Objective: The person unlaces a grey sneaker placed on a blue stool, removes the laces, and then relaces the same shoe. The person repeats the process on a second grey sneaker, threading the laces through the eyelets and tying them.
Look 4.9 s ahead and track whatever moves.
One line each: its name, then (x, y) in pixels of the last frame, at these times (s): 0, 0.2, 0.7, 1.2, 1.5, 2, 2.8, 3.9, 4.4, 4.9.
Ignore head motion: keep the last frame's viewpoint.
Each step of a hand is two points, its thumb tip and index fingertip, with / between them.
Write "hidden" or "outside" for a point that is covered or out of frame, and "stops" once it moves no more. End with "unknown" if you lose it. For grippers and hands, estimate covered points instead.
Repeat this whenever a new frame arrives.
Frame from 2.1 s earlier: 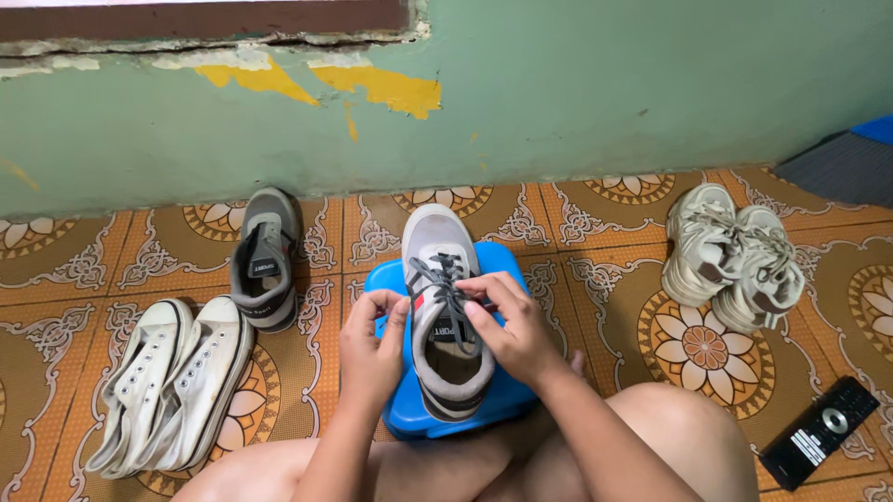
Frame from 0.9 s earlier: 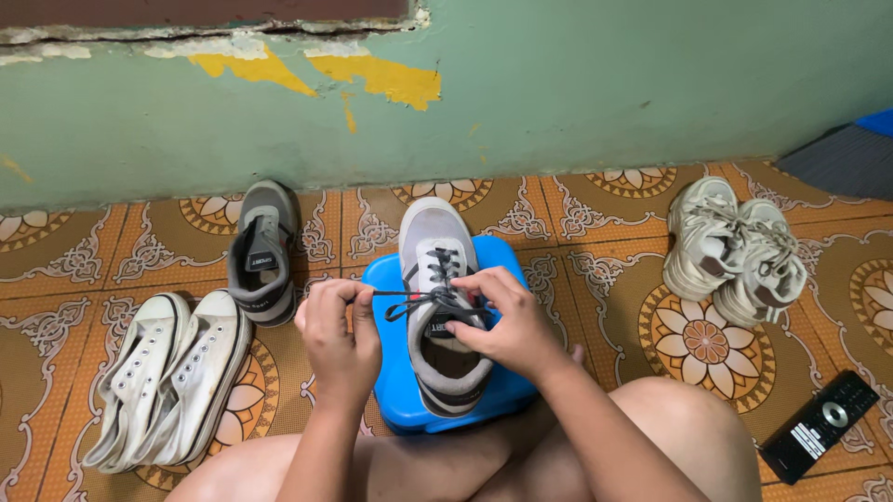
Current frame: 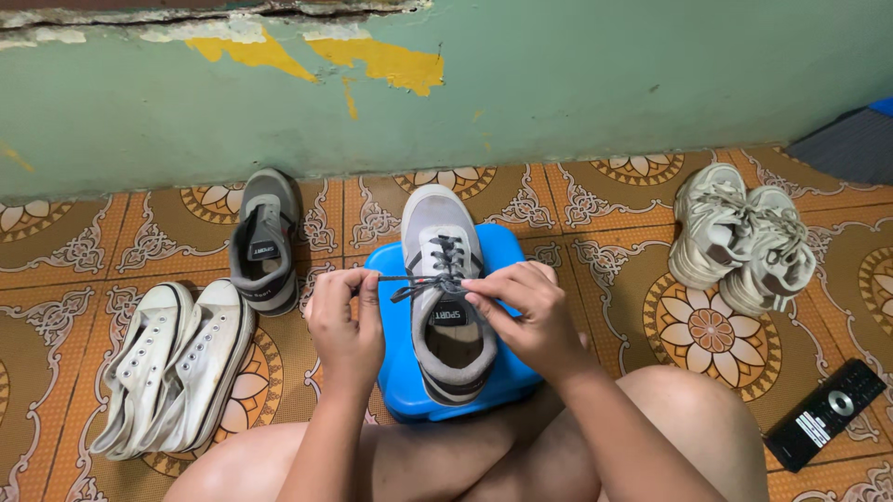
dark grey shoelace: (444, 279) (443, 279) (441, 279) (445, 278) (447, 274) (447, 271) (447, 269) (449, 270) (451, 268) (450, 262)
left hand: (373, 277)/(369, 282) (375, 278)/(371, 281) (362, 275)/(360, 284) (318, 269)/(318, 280) (306, 267)/(309, 279) (288, 265)/(292, 276) (421, 285)/(424, 256) (376, 275)/(369, 278) (378, 273)/(367, 259) (442, 301)/(441, 269)
right hand: (472, 297)/(470, 284) (479, 291)/(484, 284) (486, 288)/(488, 287) (501, 279)/(504, 278) (514, 276)/(519, 274) (555, 255)/(561, 251) (467, 306)/(475, 282) (524, 267)/(525, 261) (540, 261)/(561, 210) (463, 296)/(458, 271)

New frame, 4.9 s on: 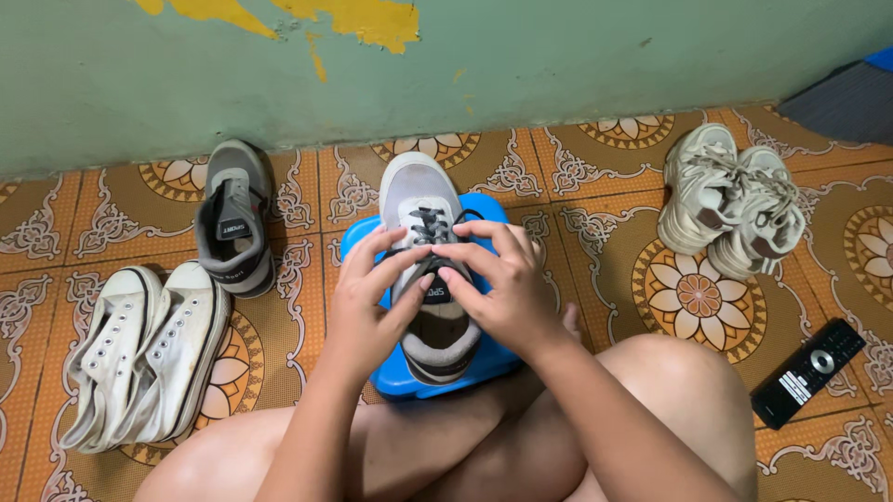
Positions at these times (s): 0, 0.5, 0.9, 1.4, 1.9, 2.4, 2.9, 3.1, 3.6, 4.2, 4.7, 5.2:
grey sneaker: (431, 266) (433, 267) (431, 269) (430, 272) (434, 281) (436, 282) (436, 281) (436, 282) (437, 289) (430, 302) (445, 311) (452, 308)
dark grey shoelace: (433, 240) (434, 247) (433, 249) (431, 248) (430, 255) (432, 259) (431, 257) (430, 259) (432, 260) (429, 262) (433, 266) (437, 269)
left hand: (425, 282)/(423, 248) (422, 289)/(422, 264) (423, 282)/(417, 262) (424, 286)/(430, 266) (422, 270)/(411, 265) (422, 275)/(413, 265) (414, 273)/(405, 265) (413, 273)/(404, 266) (400, 278)/(384, 270) (362, 287)/(349, 281) (356, 300)/(348, 296) (329, 310)/(323, 308)
right hand: (447, 276)/(440, 250) (444, 280)/(446, 266) (444, 275)/(448, 260) (447, 278)/(445, 264) (456, 263)/(449, 258) (447, 290)/(449, 272) (449, 288)/(459, 273) (456, 281)/(465, 268) (460, 283)/(471, 269) (468, 272)/(476, 260) (488, 261)/(494, 248) (518, 253)/(504, 247)

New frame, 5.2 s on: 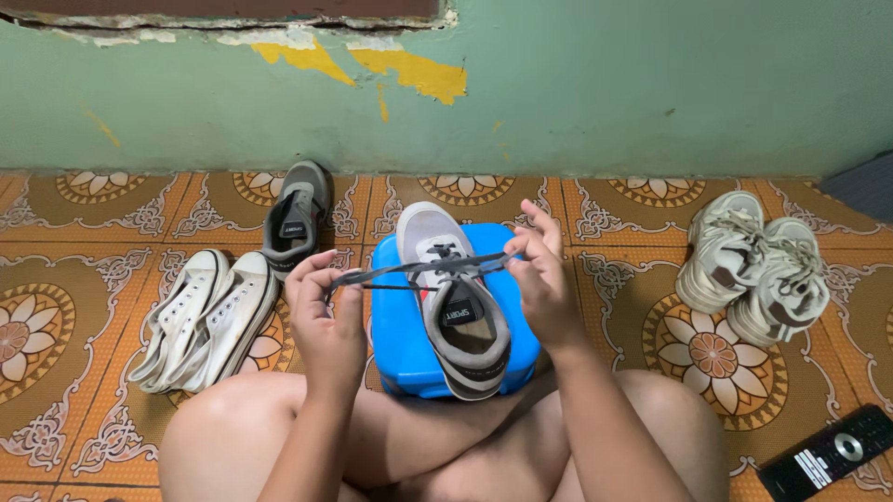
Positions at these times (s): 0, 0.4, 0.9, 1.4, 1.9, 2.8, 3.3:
left hand: (356, 283)/(352, 281) (322, 273)/(313, 277) (301, 289)/(281, 272) (436, 296)/(433, 273) (454, 294)/(448, 282) (456, 295)/(455, 283) (450, 291)/(450, 279)
right hand: (512, 261)/(503, 257) (523, 256)/(516, 256) (566, 232)/(571, 222) (465, 296)/(474, 282) (472, 303)/(493, 286) (474, 299)/(495, 278) (470, 299)/(491, 291)

